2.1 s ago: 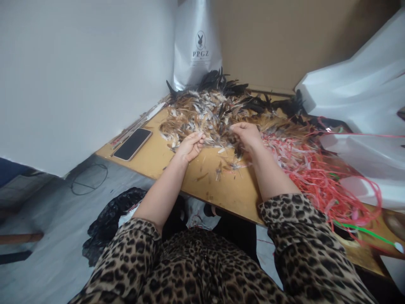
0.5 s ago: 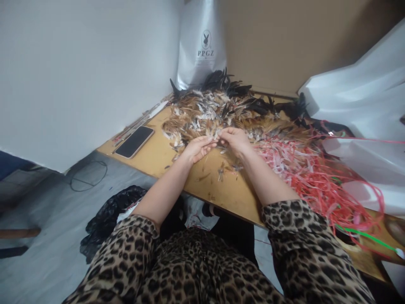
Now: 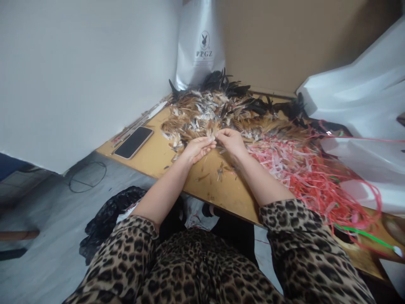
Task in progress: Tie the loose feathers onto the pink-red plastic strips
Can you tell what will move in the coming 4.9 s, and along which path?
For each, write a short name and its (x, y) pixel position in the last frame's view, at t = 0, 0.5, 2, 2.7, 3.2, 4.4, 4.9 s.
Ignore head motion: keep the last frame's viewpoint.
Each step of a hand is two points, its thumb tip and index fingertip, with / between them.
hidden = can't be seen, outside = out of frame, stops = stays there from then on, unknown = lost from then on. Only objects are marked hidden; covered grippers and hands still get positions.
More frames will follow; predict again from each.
right hand: (216, 134)/(216, 136) (228, 131)/(227, 132) (214, 136)/(216, 137) (215, 135)/(218, 137) (214, 136)/(216, 138) (235, 138)/(235, 139) (231, 131)/(232, 132)

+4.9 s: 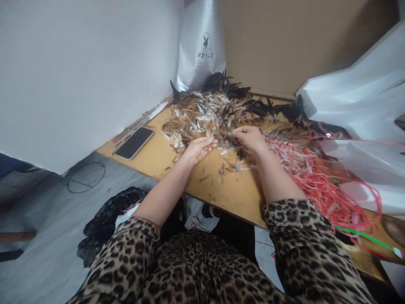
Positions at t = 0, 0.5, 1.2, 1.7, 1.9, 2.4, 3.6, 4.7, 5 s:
right hand: (233, 132)/(233, 133) (216, 137)/(217, 139) (217, 139)/(217, 141) (215, 138)/(218, 139) (215, 139)/(217, 140) (242, 132)/(241, 131) (225, 129)/(227, 130) (217, 137)/(220, 139) (216, 137)/(218, 139)

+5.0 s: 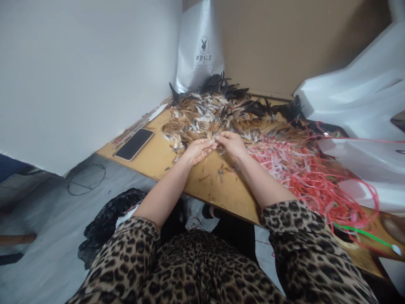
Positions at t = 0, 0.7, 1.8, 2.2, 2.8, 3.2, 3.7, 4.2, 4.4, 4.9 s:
left hand: (213, 143)/(214, 142) (209, 138)/(210, 138) (212, 142)/(213, 141) (212, 143)/(214, 141) (215, 144)/(216, 145) (217, 144)/(217, 144) (219, 144)/(218, 146) (211, 141)/(212, 139) (212, 142)/(213, 141) (207, 137)/(208, 137)
right hand: (215, 137)/(217, 139) (238, 134)/(236, 133) (217, 136)/(217, 137) (216, 138)/(219, 140) (215, 139)/(218, 141) (214, 140)/(216, 141) (215, 139)/(219, 143) (213, 144)/(213, 137) (212, 144)/(215, 140) (229, 138)/(229, 139)

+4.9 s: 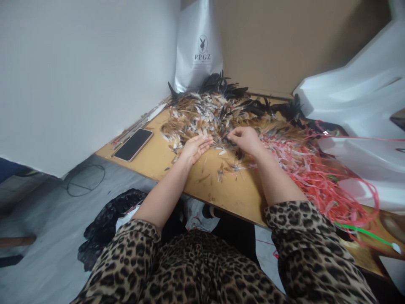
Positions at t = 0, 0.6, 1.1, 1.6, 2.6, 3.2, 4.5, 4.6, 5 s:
small bunch of brown feathers: (204, 132) (205, 131) (211, 135) (210, 137) (210, 134) (205, 131) (204, 132) (206, 133) (212, 136)
left hand: (207, 137)/(207, 137) (205, 136)/(206, 136) (215, 142)/(215, 143) (216, 144)/(215, 146) (215, 142)/(214, 143) (208, 137)/(209, 138) (208, 138)/(209, 138) (209, 139)/(210, 139) (215, 144)/(216, 144)
right hand: (228, 137)/(228, 138) (219, 145)/(218, 145) (225, 144)/(224, 145) (224, 142)/(223, 143) (214, 138)/(216, 140) (224, 140)/(224, 142) (219, 138)/(224, 140) (220, 136)/(225, 139) (215, 136)/(220, 140)

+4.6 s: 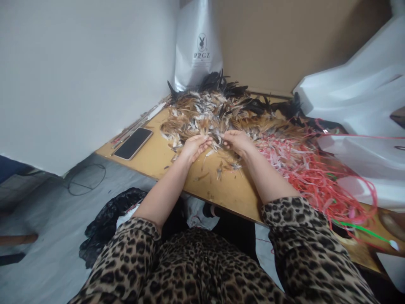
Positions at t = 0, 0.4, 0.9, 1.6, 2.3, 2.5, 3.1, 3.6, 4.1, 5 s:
right hand: (219, 135)/(224, 137) (214, 134)/(219, 139) (215, 138)/(215, 136) (215, 136)/(219, 139) (216, 135)/(218, 136) (215, 137)/(216, 137) (214, 139)/(214, 137) (219, 135)/(219, 134) (215, 134)/(215, 136) (213, 134)/(215, 137)

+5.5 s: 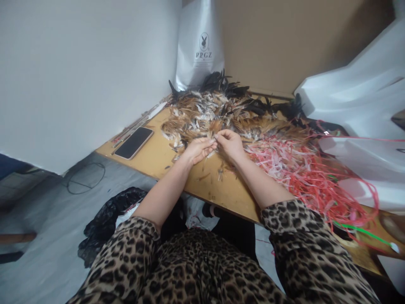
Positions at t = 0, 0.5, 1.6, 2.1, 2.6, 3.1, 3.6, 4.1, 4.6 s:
small bunch of brown feathers: (211, 133) (212, 132) (206, 129) (211, 133) (212, 137) (213, 133) (216, 130) (216, 128) (199, 133)
left hand: (214, 142)/(215, 141) (215, 142)/(216, 142) (208, 134)/(208, 134) (210, 138)/(212, 138) (213, 141)/(213, 141) (213, 142)/(213, 143) (216, 142)/(215, 144) (217, 142)/(218, 144) (201, 137)/(202, 137)
right hand: (215, 135)/(216, 137) (214, 136)/(217, 139) (209, 150)/(213, 151) (218, 135)/(218, 137) (217, 134)/(216, 136) (215, 136)/(216, 138) (216, 136)/(218, 139) (216, 136)/(218, 139) (213, 152)/(211, 150)

